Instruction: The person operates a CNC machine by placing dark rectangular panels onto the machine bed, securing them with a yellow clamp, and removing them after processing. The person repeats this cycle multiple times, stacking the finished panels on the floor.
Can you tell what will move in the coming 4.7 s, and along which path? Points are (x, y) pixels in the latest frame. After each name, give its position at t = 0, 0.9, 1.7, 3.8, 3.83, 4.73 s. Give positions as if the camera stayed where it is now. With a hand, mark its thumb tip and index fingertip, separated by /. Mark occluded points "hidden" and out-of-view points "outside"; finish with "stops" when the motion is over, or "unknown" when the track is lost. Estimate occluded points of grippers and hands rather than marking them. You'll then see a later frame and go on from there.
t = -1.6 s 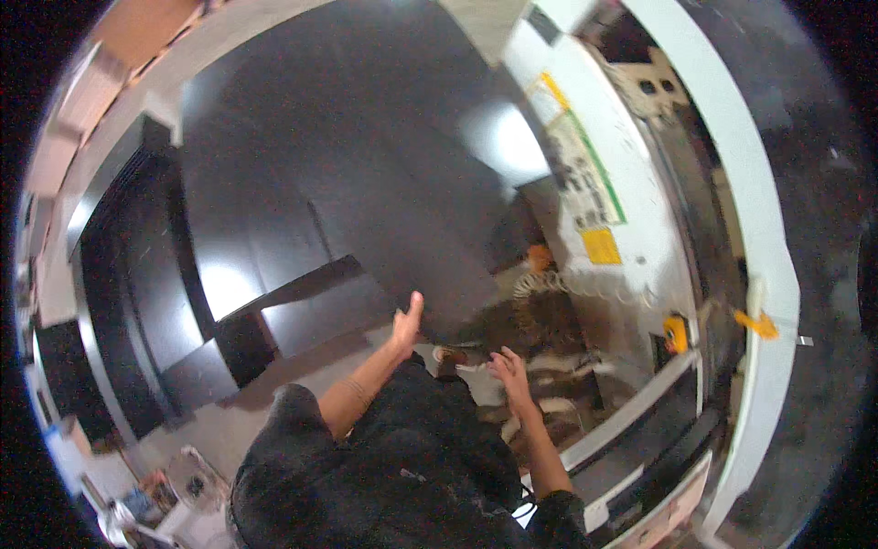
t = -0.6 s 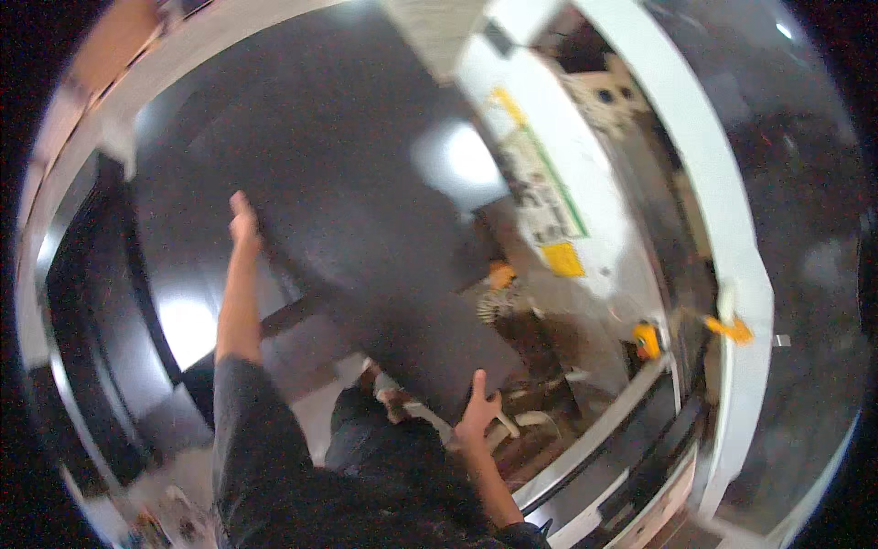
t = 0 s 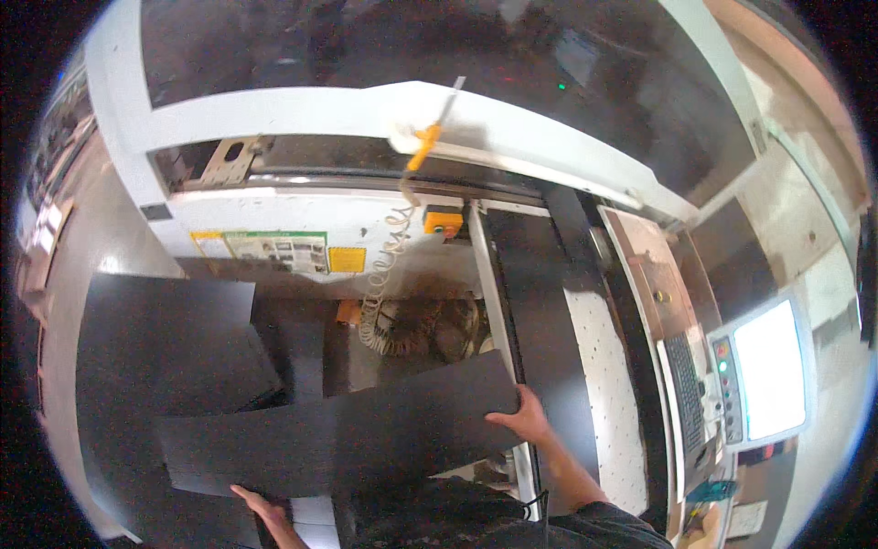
long dark wood panel: (343, 439) (522, 442) (542, 398) (526, 370) (526, 371) (530, 377)
left hand: (230, 484)/(247, 474) (493, 393)/(489, 402) (548, 420)/(521, 382) (536, 478)/(532, 481) (535, 478)/(530, 482) (444, 517)/(436, 514)
right hand: (491, 419)/(512, 389) outside (586, 528)/(588, 528) (584, 455)/(590, 462) (584, 455)/(589, 461) (581, 516)/(594, 513)

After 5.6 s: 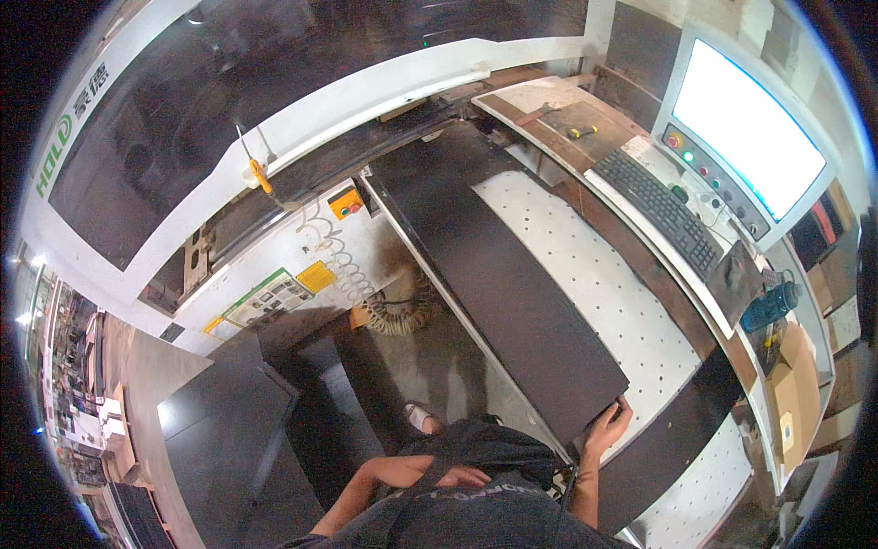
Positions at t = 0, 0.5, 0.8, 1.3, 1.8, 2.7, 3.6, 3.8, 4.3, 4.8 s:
long dark wood panel: (501, 288) (483, 269) stops
yellow air blow gun: (259, 174) (259, 174) (259, 174) (259, 174) (259, 174) (259, 174) (318, 163) (405, 194) (450, 224) (353, 239)
left hand: (446, 483)/(453, 487) (531, 438)/(538, 432) outside outside (535, 454)/(550, 430) (278, 216)/(271, 205) (307, 167)/(328, 171) (404, 190)/(400, 208) (445, 223)/(444, 245) (351, 237)/(349, 251)
right hand: (616, 405)/(620, 400) (598, 373)/(599, 367) (524, 339)/(522, 331) (526, 328)/(526, 319) (527, 336)/(526, 328) (556, 320)/(557, 315) (565, 318)/(566, 317) stops

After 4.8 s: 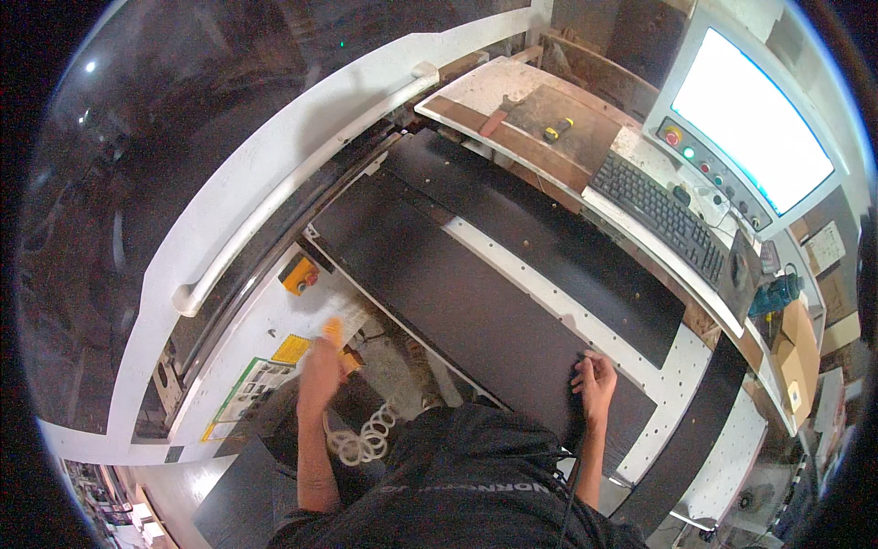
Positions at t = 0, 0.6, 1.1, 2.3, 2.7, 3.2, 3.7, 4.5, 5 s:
long dark wood panel: (466, 305) (466, 305) (466, 305) (466, 305) (466, 305) (466, 305) (466, 305) (466, 305) (485, 328)
dark panel with drilled holes: (551, 233) (547, 234) (544, 245) (590, 452) outside (643, 518) (669, 467) (676, 484) (676, 484)
yellow air blow gun: (333, 339) (309, 315) (183, 297) (205, 288) stops
left hand: (330, 338)/(331, 348) (304, 322)/(320, 338) (185, 290)/(184, 293) (551, 481)/(564, 472) (579, 548)/(574, 546) (598, 520)/(597, 520) (541, 494)/(538, 488) (509, 458)/(511, 454) (452, 357)/(454, 366)
right hand: (587, 359)/(585, 354) (660, 312)/(675, 307) (668, 306)/(677, 305) outside unknown

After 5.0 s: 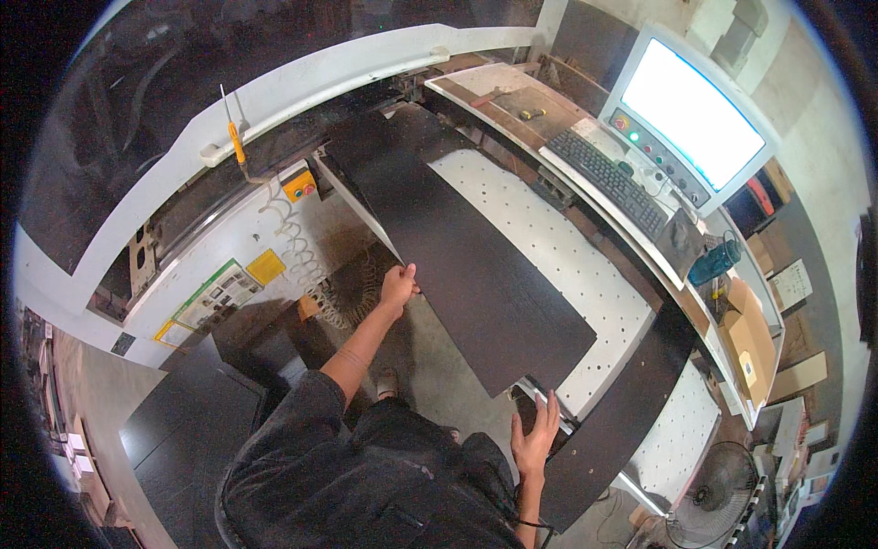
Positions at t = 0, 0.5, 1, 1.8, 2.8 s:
long dark wood panel: (446, 261) (456, 257) (497, 243) (508, 233) (447, 272)
left hand: (414, 263)/(413, 276) (448, 311)/(448, 318) (475, 241)/(475, 206) (505, 208)/(525, 174) (444, 254)/(450, 251)
right hand: (515, 418)/(539, 398) (537, 416)/(541, 380) (626, 367)/(633, 345) (710, 322)/(695, 321) (599, 404)/(584, 407)

